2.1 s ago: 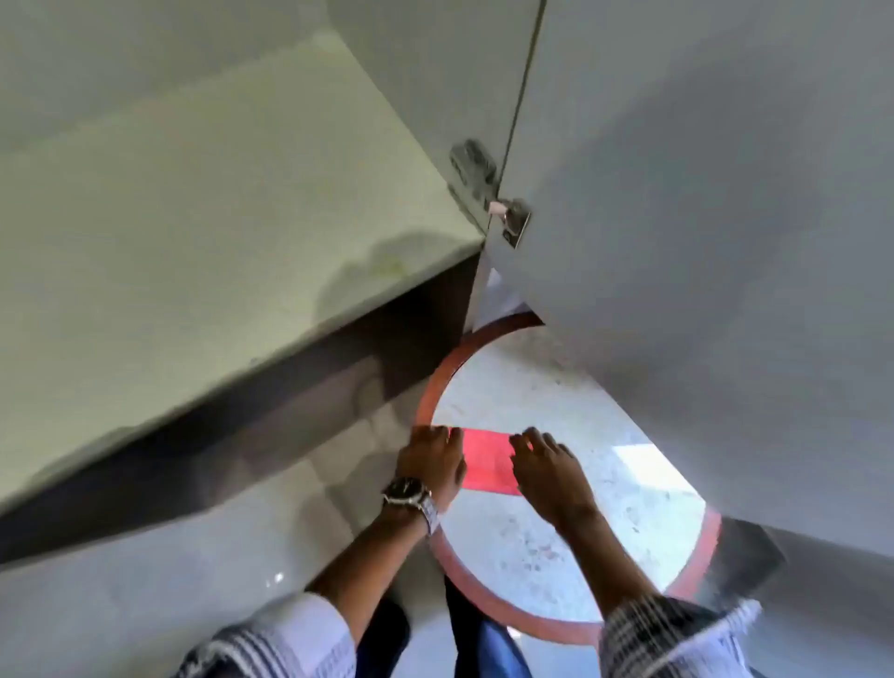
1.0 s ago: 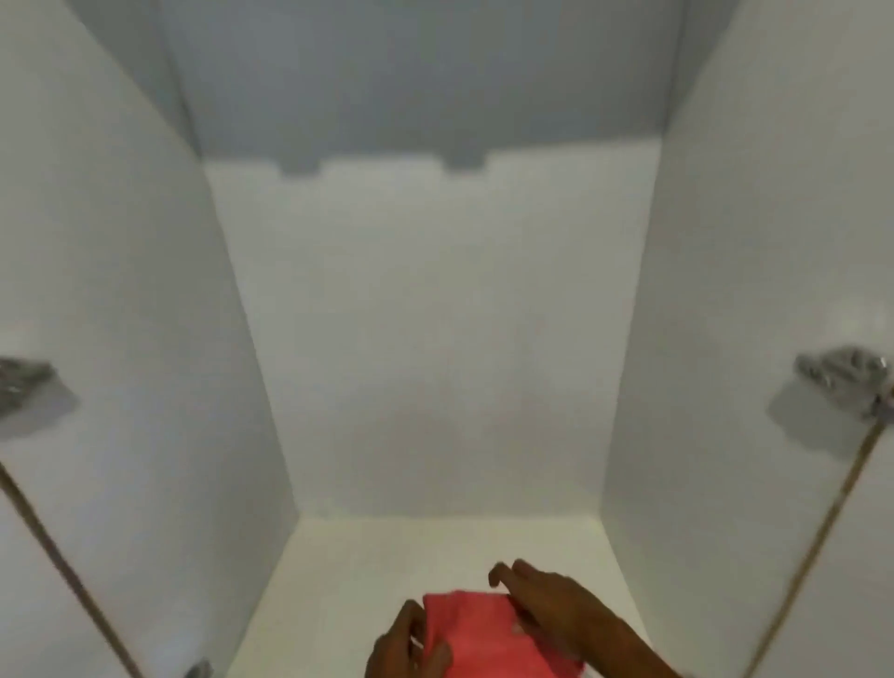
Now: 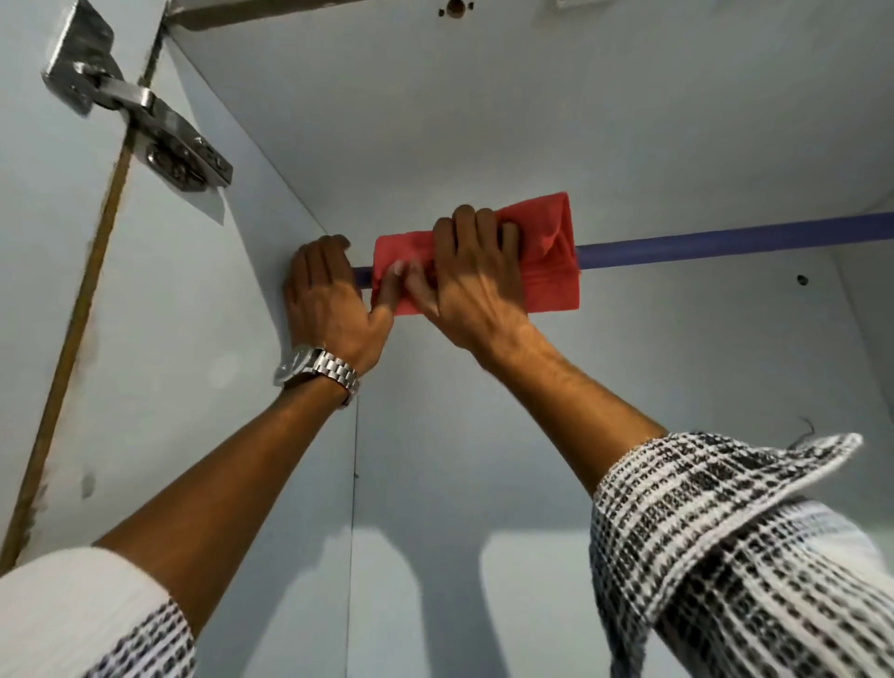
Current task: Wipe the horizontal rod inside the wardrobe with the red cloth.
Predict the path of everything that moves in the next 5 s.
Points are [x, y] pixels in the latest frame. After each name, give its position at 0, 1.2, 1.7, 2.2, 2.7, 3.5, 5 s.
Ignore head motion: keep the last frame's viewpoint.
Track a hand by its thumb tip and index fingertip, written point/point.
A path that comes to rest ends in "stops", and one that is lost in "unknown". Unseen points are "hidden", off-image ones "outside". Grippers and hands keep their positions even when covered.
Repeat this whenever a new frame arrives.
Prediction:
red cloth: [478, 261] outside [809, 239] [472, 270] [477, 273] outside [524, 327]
left hand: [395, 268]/[346, 252] [832, 280]/[753, 210] [695, 296]/[635, 224] [394, 314]/[340, 255] [422, 309]/[364, 254] [818, 292]/[771, 213] [459, 374]/[445, 318]
right hand: [417, 258]/[453, 250] [828, 250]/[835, 197] [742, 261]/[778, 206] [416, 288]/[456, 240] [423, 288]/[473, 256] [846, 250]/[885, 196] [594, 324]/[536, 271]

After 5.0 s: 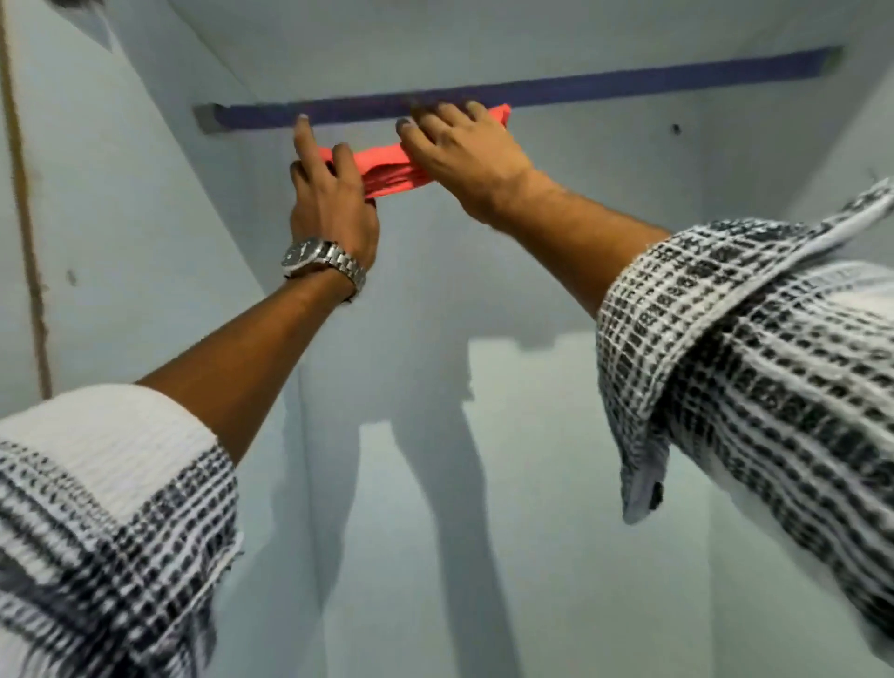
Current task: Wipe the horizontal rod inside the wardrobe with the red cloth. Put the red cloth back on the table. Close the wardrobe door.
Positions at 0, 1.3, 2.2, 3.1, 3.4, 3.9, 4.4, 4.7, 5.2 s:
wardrobe door with black handle and lock: hidden outside outside outside [848, 627] hidden hidden hidden hidden
wardrobe door with black handle: [14, 308] [14, 308] [14, 308] [14, 308] [14, 308] [14, 308] outside outside [321, 521]
left hand: [357, 205]/[341, 153] outside unknown

